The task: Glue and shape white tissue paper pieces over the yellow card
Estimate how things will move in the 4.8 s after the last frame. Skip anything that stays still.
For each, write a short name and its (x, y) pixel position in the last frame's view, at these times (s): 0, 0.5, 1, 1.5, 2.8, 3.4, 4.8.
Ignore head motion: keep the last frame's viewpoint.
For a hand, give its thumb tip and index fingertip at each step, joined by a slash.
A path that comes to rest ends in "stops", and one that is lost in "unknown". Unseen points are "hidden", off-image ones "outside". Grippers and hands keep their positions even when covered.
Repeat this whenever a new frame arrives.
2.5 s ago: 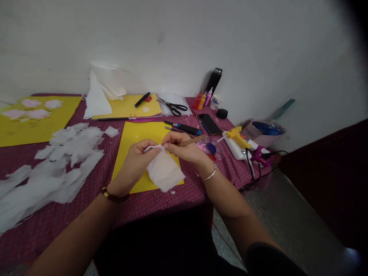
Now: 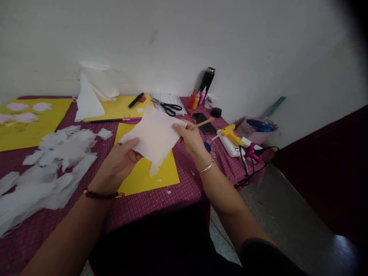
white tissue paper sheet: (154, 136) (152, 137) (153, 151) (146, 142) (151, 149) (152, 151) (153, 140)
wooden craft stick: (198, 125) (188, 134) (176, 144) (177, 147) (182, 143) (184, 139) hidden
left hand: (142, 138)/(142, 134) (143, 139)/(140, 133) (155, 147)/(151, 157) (142, 139)/(153, 149) (146, 142)/(143, 143) (144, 141)/(141, 144) (151, 160)/(139, 120)
right hand: (172, 124)/(176, 126) (177, 125)/(177, 121) (158, 140)/(158, 139) (151, 145)/(153, 146) (154, 141)/(159, 145) (158, 139)/(161, 140) (165, 153)/(165, 157)

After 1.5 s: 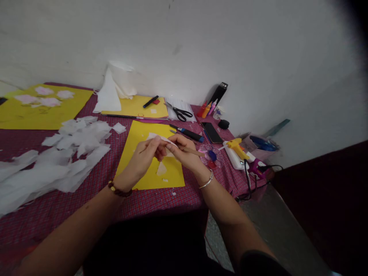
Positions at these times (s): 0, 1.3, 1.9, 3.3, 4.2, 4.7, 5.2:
white tissue paper sheet: (162, 141) (166, 149) (166, 150) (176, 140) (166, 190) (147, 195) (142, 200)
wooden craft stick: (188, 151) (194, 147) (195, 144) hidden (179, 150) stops
left hand: (160, 138)/(167, 149) (163, 141)/(160, 142) (160, 140)/(156, 143) (173, 158)/(173, 120) (142, 221)/(154, 215) (125, 234)/(140, 226) (108, 230)/(119, 244)
right hand: (166, 145)/(167, 146) (171, 142)/(173, 146) (173, 140)/(175, 142) (185, 153)/(183, 157) (192, 203)/(190, 207) (152, 180)/(150, 184) (145, 180)/(145, 182)

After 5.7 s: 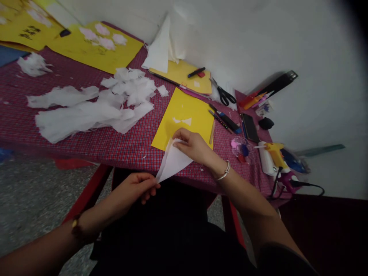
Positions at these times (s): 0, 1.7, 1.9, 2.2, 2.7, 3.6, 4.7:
white tissue paper sheet: (173, 160) (185, 169) (189, 169) (187, 164) (185, 163) (184, 163) (213, 104)
left hand: (159, 182)/(159, 189) (154, 182)/(171, 182) unknown
right hand: (175, 144)/(173, 141) (209, 182)/(203, 168) (209, 180)/(203, 176) (206, 168)/(204, 171) (204, 164)/(203, 163) (205, 161)/(202, 150) (237, 96)/(222, 95)

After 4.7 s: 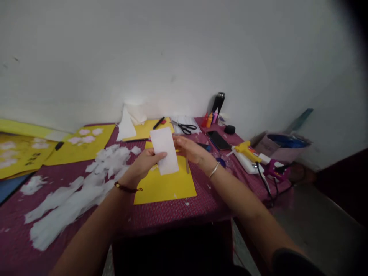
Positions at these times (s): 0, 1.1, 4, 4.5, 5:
white tissue paper sheet: (165, 150) (146, 147) hidden hidden hidden
black and blue utility knife: (202, 146) (202, 146) (170, 144) (168, 153) (169, 152)
left hand: (168, 155)/(168, 157) (149, 152)/(145, 149) unknown
right hand: (175, 140)/(170, 140) (176, 145)/(175, 144) (179, 151)/(175, 143) (178, 158)/(173, 151) (178, 157)/(174, 151)

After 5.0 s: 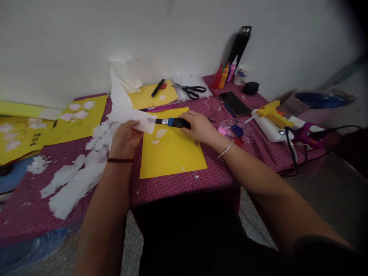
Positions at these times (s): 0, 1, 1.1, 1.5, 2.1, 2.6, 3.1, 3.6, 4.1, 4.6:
white tissue paper sheet: hidden (141, 121) (141, 121) (140, 122) (140, 120) (140, 118) (133, 119) (130, 115) (136, 120) (138, 120)

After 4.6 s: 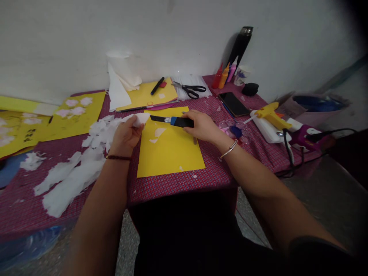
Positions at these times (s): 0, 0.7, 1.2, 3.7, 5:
white tissue paper sheet: (137, 118) (137, 119) (138, 117) (149, 117) (148, 119)
left hand: (137, 116)/(133, 119) (143, 117)/(139, 120) (143, 117)/(141, 119) (161, 129)/(158, 121) (156, 122)/(155, 122)

